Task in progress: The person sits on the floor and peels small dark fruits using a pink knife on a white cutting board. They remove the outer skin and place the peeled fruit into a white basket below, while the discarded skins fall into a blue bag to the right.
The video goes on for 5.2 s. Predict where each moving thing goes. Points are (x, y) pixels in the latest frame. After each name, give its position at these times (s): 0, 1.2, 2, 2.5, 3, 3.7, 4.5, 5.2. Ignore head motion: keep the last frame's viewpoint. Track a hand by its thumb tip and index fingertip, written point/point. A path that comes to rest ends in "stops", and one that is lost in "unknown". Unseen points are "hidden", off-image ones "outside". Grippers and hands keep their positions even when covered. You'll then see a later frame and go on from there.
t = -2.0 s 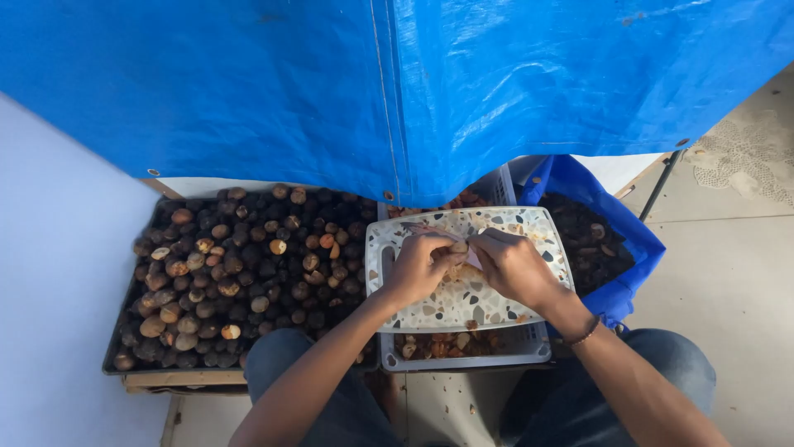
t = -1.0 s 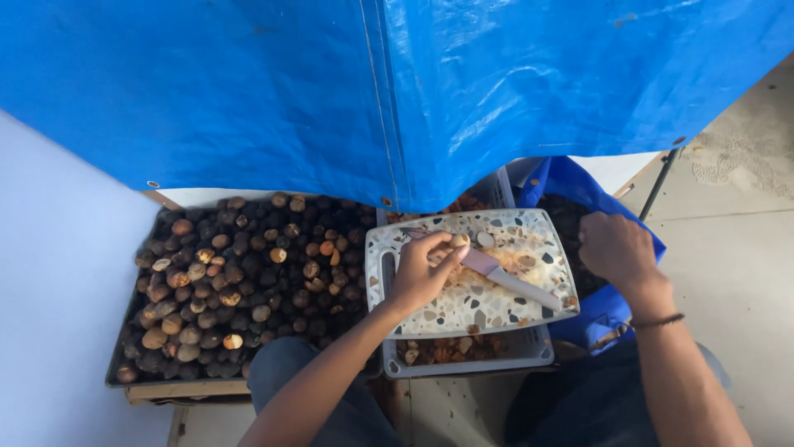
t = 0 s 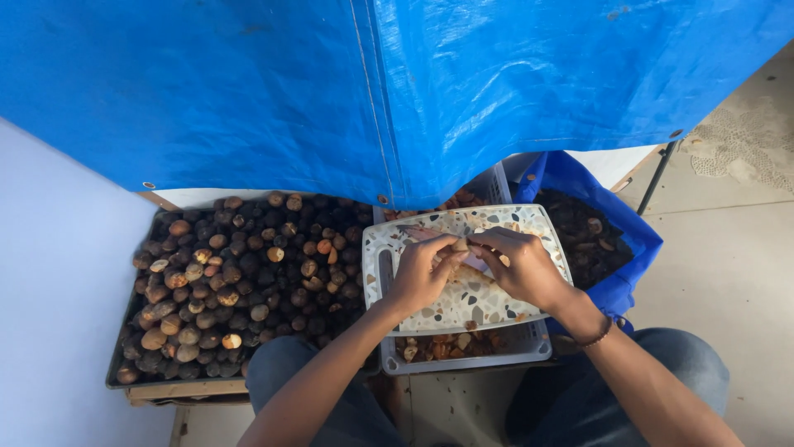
pink knife with pale handle: (480, 264) (515, 240) (470, 248) (485, 269) (484, 267) (490, 274) (487, 254) (486, 269)
small round brownish fruit: (460, 245) (419, 220) (444, 229) (457, 234) stops
left hand: (467, 247)/(469, 246) (412, 225)/(420, 211) (449, 239)/(456, 221) (448, 234)/(457, 219) (445, 241)/(448, 222) (449, 237)/(452, 214) (453, 244)/(451, 228) (446, 250)/(449, 224)
right hand: (476, 246)/(468, 239) (541, 251)/(539, 252) (477, 260)/(461, 229) (478, 277)/(465, 230) (479, 279)/(464, 231) (477, 282)/(466, 227) (484, 266)/(467, 232) (476, 280)/(455, 243)

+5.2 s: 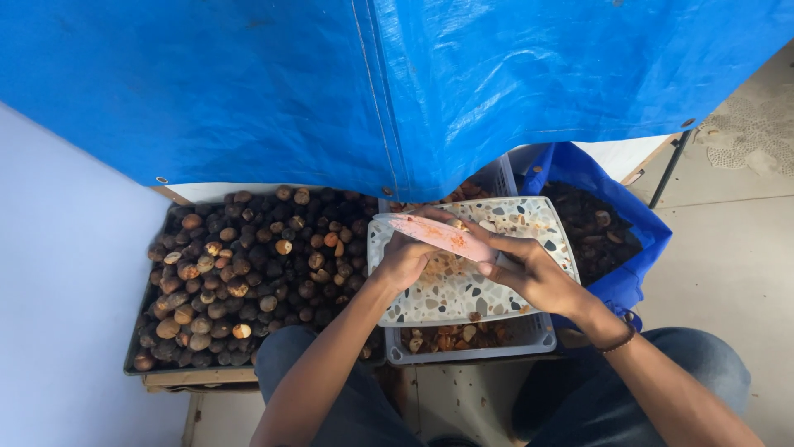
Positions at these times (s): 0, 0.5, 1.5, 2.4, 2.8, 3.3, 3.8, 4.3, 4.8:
pink knife with pale handle: (471, 247) (465, 229) (492, 215) (470, 253) (462, 254) (454, 251) (456, 248) (456, 249) (454, 258)
small round brownish fruit: (457, 225) (456, 226) (454, 228) (449, 257) (443, 261) stops
left hand: (449, 240)/(452, 214) (450, 228)/(452, 215) (451, 223)/(459, 210) (454, 259)/(441, 260) (453, 263)/(445, 258) (451, 262)/(446, 259) (451, 261)/(449, 257) (453, 260)/(450, 259) (444, 258)/(443, 261)
right hand: (476, 268)/(455, 232) (482, 255)/(469, 223) (500, 239)/(498, 200) (486, 275)/(469, 248) (480, 280)/(455, 240) (474, 277)/(448, 237) (474, 272)/(452, 234) (474, 279)/(450, 235) (472, 284)/(444, 241)

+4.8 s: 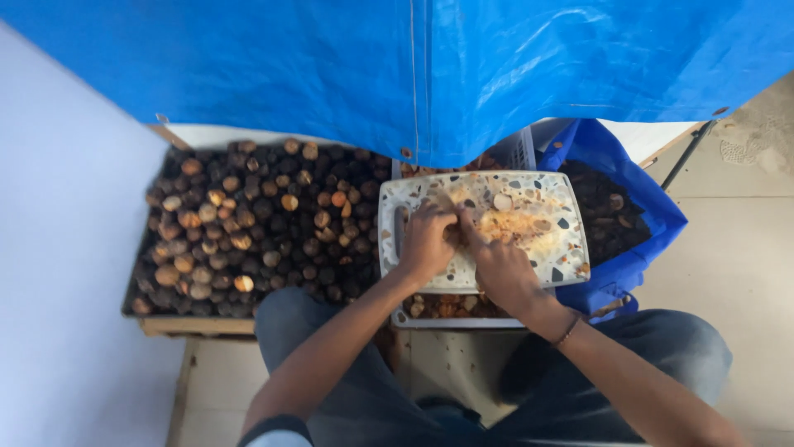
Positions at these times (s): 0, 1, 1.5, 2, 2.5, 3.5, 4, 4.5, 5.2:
pink knife with pale handle: (471, 231) (542, 204) (527, 231) (530, 237) stops
small round brownish fruit: (502, 201) (502, 201) (475, 197) (471, 195) (464, 194) (481, 208) (480, 214) (474, 211) (472, 215)
left hand: (459, 230)/(457, 233) (483, 203)/(489, 170) (485, 202)/(483, 194) (484, 201)/(478, 189) (467, 196)/(468, 190) (486, 219)/(481, 211) (494, 222)/(484, 195) stops
right hand: (486, 259)/(463, 213) (544, 231)/(539, 196) (533, 251)/(530, 224) (543, 242)/(546, 245) (554, 222)/(551, 223) (501, 203)/(495, 206) (504, 206)/(499, 211) (618, 207)/(627, 229) (499, 200)/(492, 217)

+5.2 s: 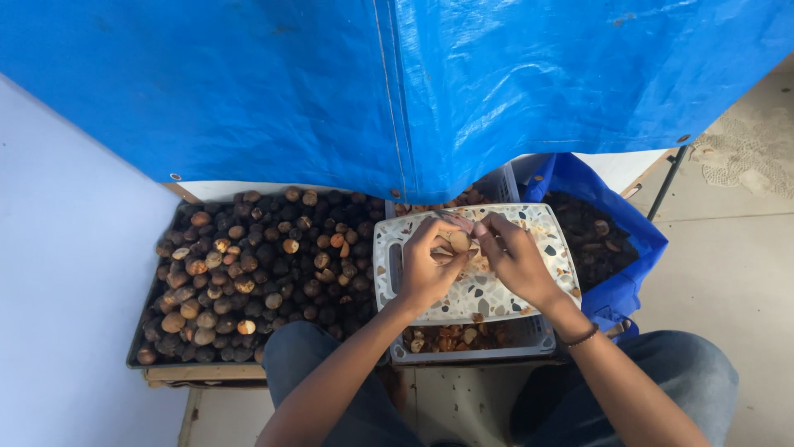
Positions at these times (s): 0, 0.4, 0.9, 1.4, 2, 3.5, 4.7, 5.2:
pink knife with pale handle: (471, 228) (471, 228) (471, 228) (471, 228) (471, 228) (471, 228) (511, 253) (529, 245)
small round brownish fruit: (458, 242) (459, 243) (465, 233) (467, 235) (466, 238) (466, 239) (453, 229) (445, 222)
left hand: (477, 248)/(465, 225) (471, 249)/(460, 232) (470, 243)/(465, 222) (474, 245)/(469, 222) (474, 251)/(466, 226) (477, 251)/(469, 226) (446, 230)/(442, 224) (436, 223)/(436, 207)
right hand: (480, 226)/(476, 244) (474, 234)/(473, 251) (490, 225)/(483, 236) (565, 232)/(560, 222) (485, 244)/(477, 243) (480, 240)/(474, 239) (512, 273)/(527, 252) (546, 254)/(545, 251)

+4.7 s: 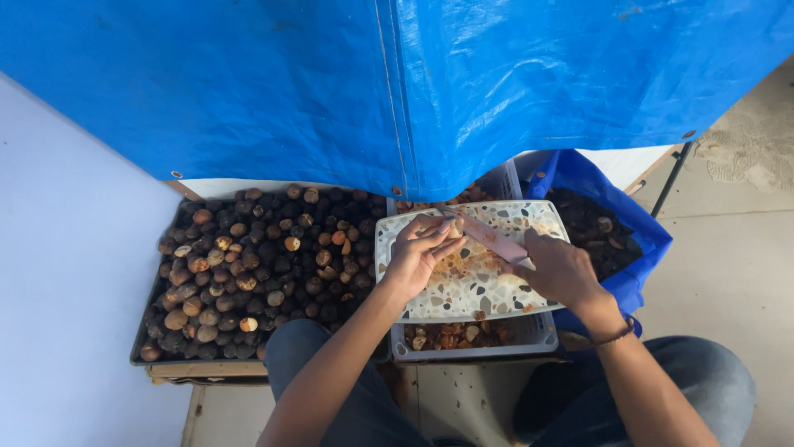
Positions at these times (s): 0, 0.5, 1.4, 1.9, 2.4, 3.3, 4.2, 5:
pink knife with pale handle: (511, 252) (530, 244) (469, 248) (464, 239) (456, 246) (464, 245) (467, 247) (461, 244)
left hand: (446, 228)/(443, 222) (436, 221)/(436, 206) (437, 237)/(433, 216) (441, 238)/(438, 217) (439, 235)/(435, 211) (445, 242)/(440, 216) (460, 245)/(453, 217) (457, 235)/(448, 215)
right hand: (514, 270)/(529, 248) (548, 251)/(547, 248) (475, 264)/(459, 224) (473, 257)/(455, 226) (474, 266)/(459, 225) (483, 265)/(466, 224) stops

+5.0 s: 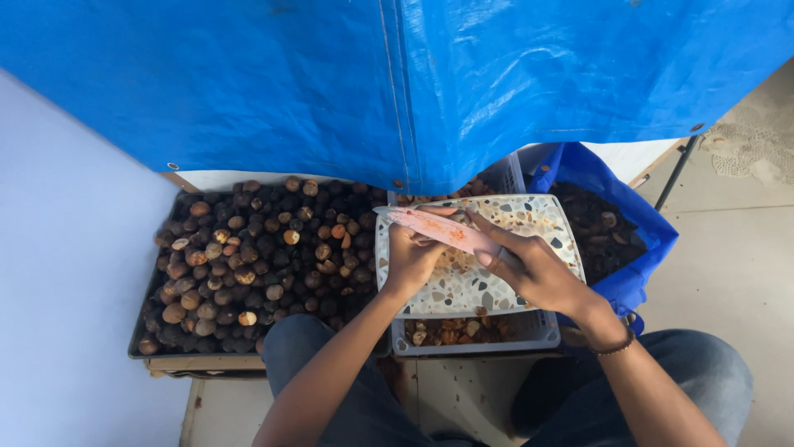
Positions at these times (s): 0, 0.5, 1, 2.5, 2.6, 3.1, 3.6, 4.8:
left hand: (461, 229)/(452, 209) (460, 224)/(450, 206) (458, 228)/(453, 207) (459, 230)/(452, 216) (463, 230)/(453, 214) (453, 232)/(450, 221) (458, 227)/(451, 225) (455, 229)/(451, 233)
right hand: (488, 255)/(467, 220) (483, 251)/(469, 215) (489, 248)/(478, 206) (471, 251)/(459, 225) (482, 246)/(467, 228) (470, 250)/(462, 216) (481, 243)/(466, 211) (484, 243)/(465, 215)

